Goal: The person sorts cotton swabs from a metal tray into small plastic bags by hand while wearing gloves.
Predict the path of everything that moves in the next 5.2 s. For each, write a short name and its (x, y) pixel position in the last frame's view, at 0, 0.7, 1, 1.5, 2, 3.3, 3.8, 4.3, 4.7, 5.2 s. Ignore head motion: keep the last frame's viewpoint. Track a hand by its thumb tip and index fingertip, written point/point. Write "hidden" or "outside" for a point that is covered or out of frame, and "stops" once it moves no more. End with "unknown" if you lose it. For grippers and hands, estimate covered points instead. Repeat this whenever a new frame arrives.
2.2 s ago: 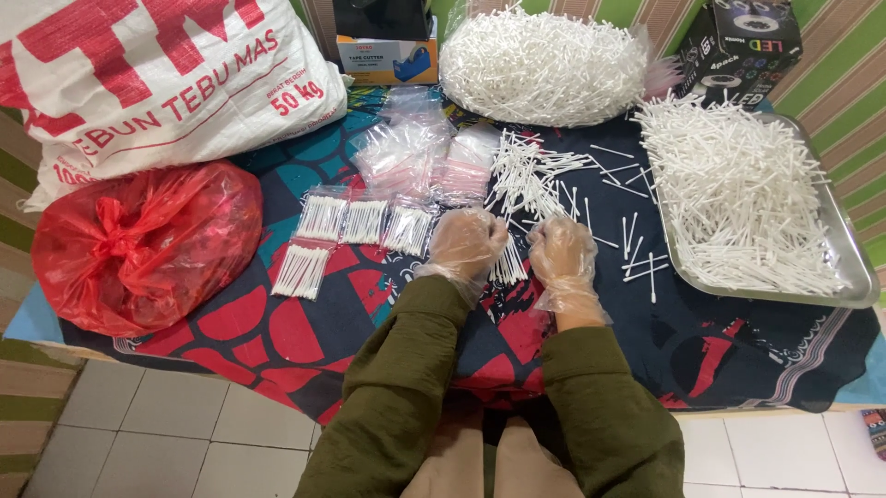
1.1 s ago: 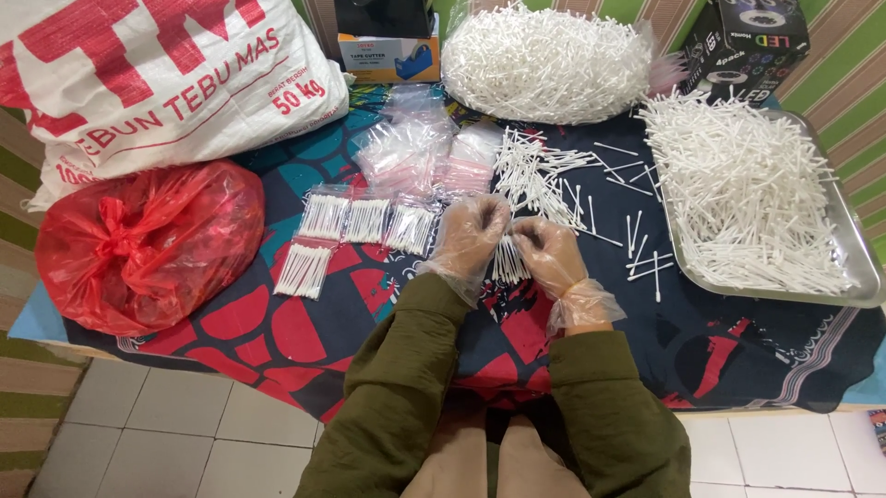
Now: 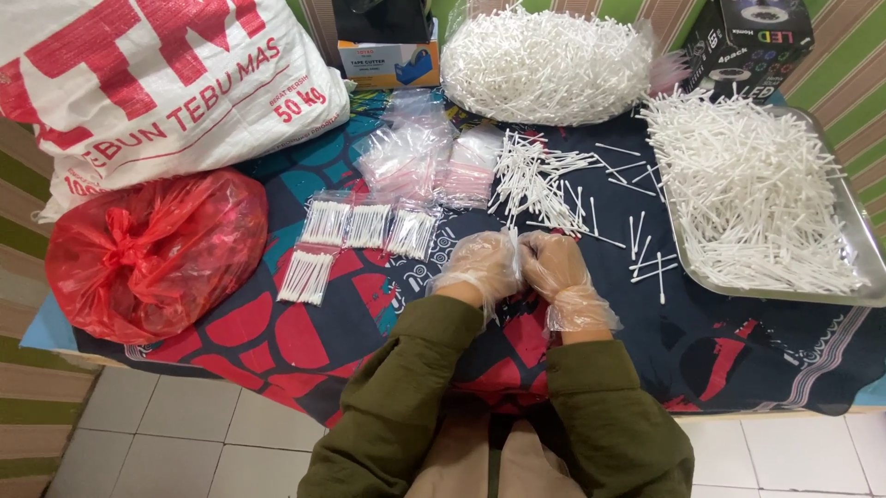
left hand: (525, 269)/(503, 235) (499, 215)/(493, 213) (493, 216)/(492, 223) (484, 212)/(480, 219) (522, 226)/(519, 232) (495, 229)/(493, 233) (505, 216)/(508, 224) (527, 214)/(524, 221) (508, 205)/(503, 216) (504, 219)/(499, 221)
right hand: (524, 247)/(515, 243) (526, 213)/(523, 211) (528, 207)/(526, 207) (526, 216)/(524, 215) (541, 198)/(541, 200) (535, 234)/(535, 231) (542, 240)/(542, 232) (535, 225)/(528, 220) (528, 221)/(532, 221) (527, 217)/(524, 218)

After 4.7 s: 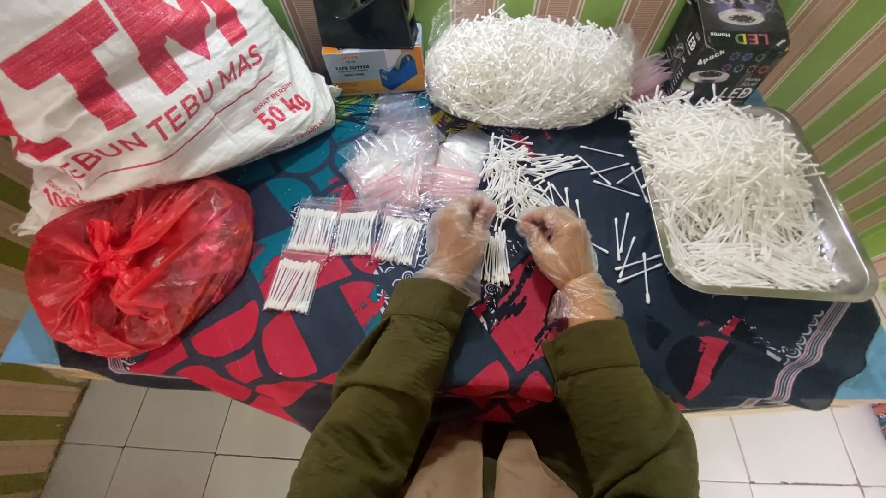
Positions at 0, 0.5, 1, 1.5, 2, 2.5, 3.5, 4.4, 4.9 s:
left hand: (495, 206)/(491, 218) (492, 221)/(487, 223) (496, 228)/(487, 230) (494, 224)/(491, 225) (492, 224)/(490, 217) (503, 204)/(502, 198) (494, 199)/(486, 199) (499, 223)/(488, 225) (491, 235)/(496, 230)
right hand: (516, 223)/(520, 222) (515, 218)/(512, 220) (512, 212)/(516, 223) (514, 209)/(534, 211) (529, 212)/(531, 222) (529, 210)/(528, 210) (514, 214)/(520, 211) (528, 240)/(522, 234) (520, 229)/(515, 227)

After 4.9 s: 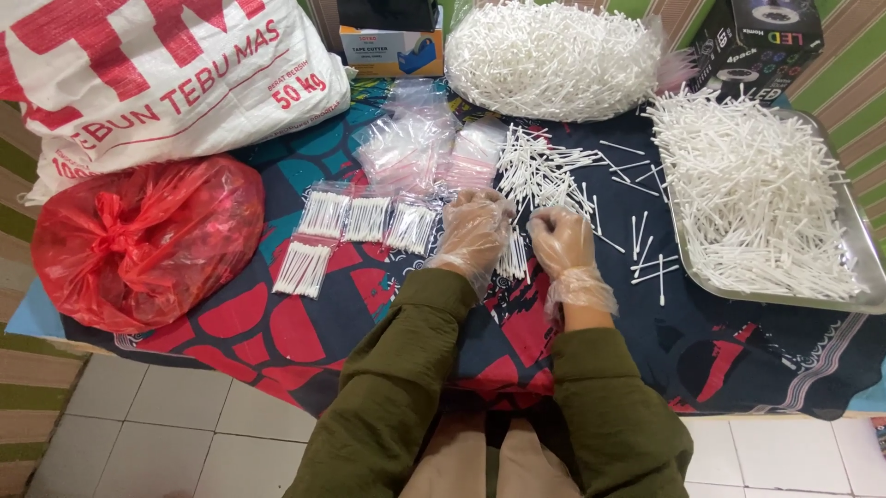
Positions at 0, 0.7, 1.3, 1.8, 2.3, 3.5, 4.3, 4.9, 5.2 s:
left hand: (503, 227)/(508, 222) (493, 220)/(499, 214) (488, 224)/(498, 218) (505, 192)/(508, 200) (497, 205)/(494, 211) (494, 223)/(491, 230) (502, 190)/(507, 200) (514, 207)/(518, 216) (514, 205)/(511, 211)
right hand: (533, 222)/(528, 220) (522, 214)/(528, 218) (534, 222)/(534, 227) (519, 213)/(518, 213) (534, 216)/(532, 216) (513, 209)/(522, 217) (517, 221)/(518, 211) (548, 194)/(552, 194) (537, 201)/(544, 195)

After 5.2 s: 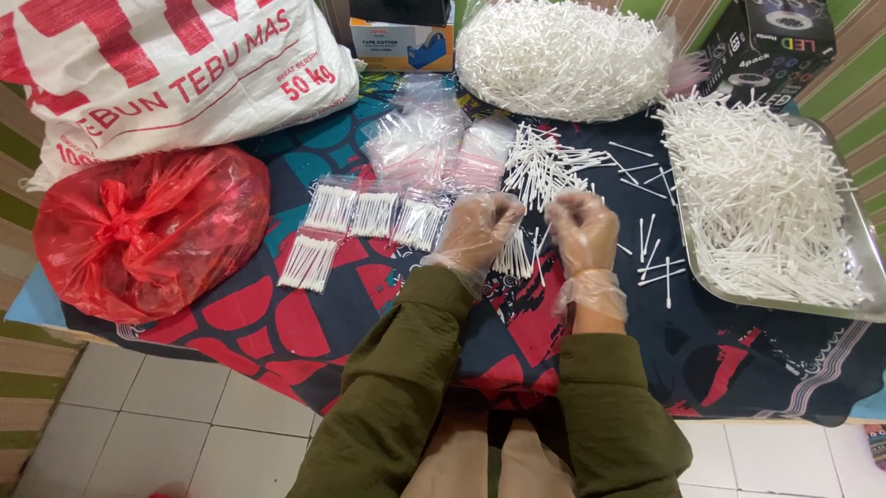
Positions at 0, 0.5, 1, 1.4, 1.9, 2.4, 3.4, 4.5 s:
left hand: (526, 207)/(522, 213) (558, 234)/(544, 242) (546, 255)/(528, 253) (526, 198)/(519, 185) (508, 188)/(511, 196) (509, 213)/(504, 222) (515, 207)/(507, 212) (502, 194)/(503, 204)
right hand: (549, 204)/(556, 198) (566, 220)/(569, 222) (574, 226)/(575, 233) (552, 211)/(556, 210) (517, 226)/(520, 216) (555, 215)/(553, 217) (562, 208)/(563, 218) (534, 211)/(531, 204)

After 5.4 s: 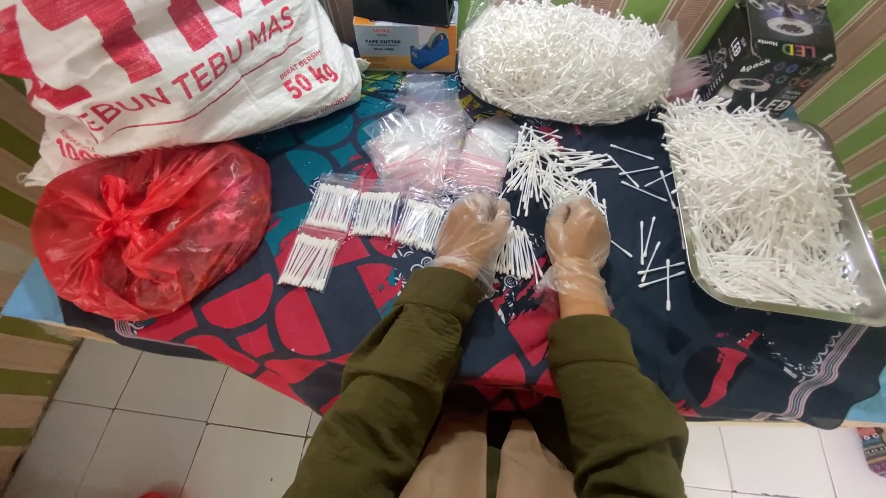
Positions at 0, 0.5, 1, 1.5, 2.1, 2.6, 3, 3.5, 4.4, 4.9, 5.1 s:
single white cotton swab: hidden hidden hidden hidden hidden hidden hidden hidden (531, 235) (533, 223) (548, 216)
left hand: (503, 204)/(496, 220) (519, 196)/(515, 205) (511, 183)/(514, 193) (484, 175)/(482, 180) (507, 205)/(498, 217) (510, 191)/(510, 196) (506, 192)/(500, 201) (511, 206)/(507, 208) (516, 231)/(517, 228) (515, 211)/(514, 214) (515, 212)/(509, 220)
right hand: (564, 205)/(567, 215) (564, 199)/(556, 205) (533, 214)/(529, 214) (511, 228)/(516, 221) (523, 216)/(525, 216) (514, 215)/(513, 216) (526, 207)/(529, 204) (536, 205)/(541, 205) (540, 241)/(537, 230) (543, 238)/(543, 231) (555, 235)/(556, 228)

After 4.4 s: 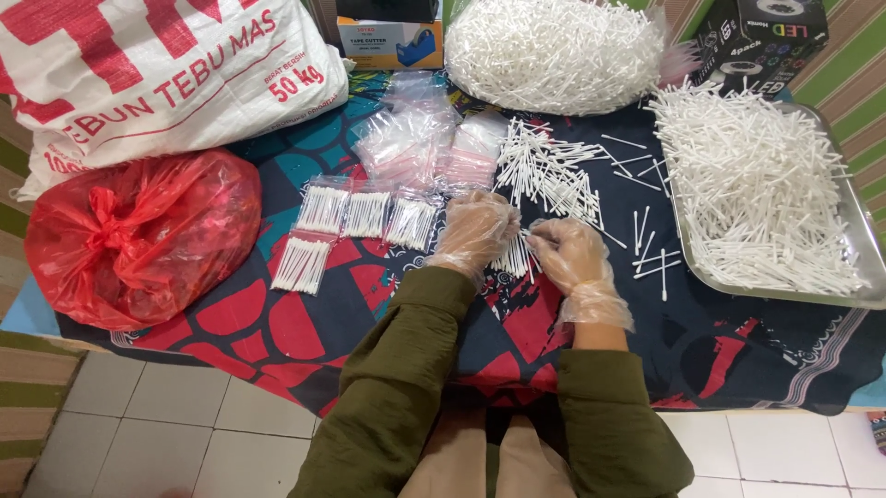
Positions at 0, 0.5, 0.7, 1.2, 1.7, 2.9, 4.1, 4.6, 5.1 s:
small clear zip bag: hidden hidden hidden hidden hidden (471, 151) (472, 161) (500, 156) (492, 141)
single white cotton swab: (525, 232) (526, 220) (540, 212) hidden hidden hidden hidden hidden hidden
left hand: (510, 229)/(510, 225) (507, 209)/(506, 212) (507, 210)/(502, 218) (497, 208)/(494, 211) (481, 220)/(479, 225) (467, 191)/(467, 182) (468, 199)/(466, 196) (478, 177)/(484, 156) (492, 175)/(491, 168)
right hand: (533, 238)/(531, 227) (537, 235)/(536, 228) (548, 232)/(549, 225) (542, 253)/(545, 244) (525, 253)/(525, 247) (509, 207)/(503, 199) (480, 186)/(477, 183) (515, 162)/(517, 160) (483, 176)/(479, 168)

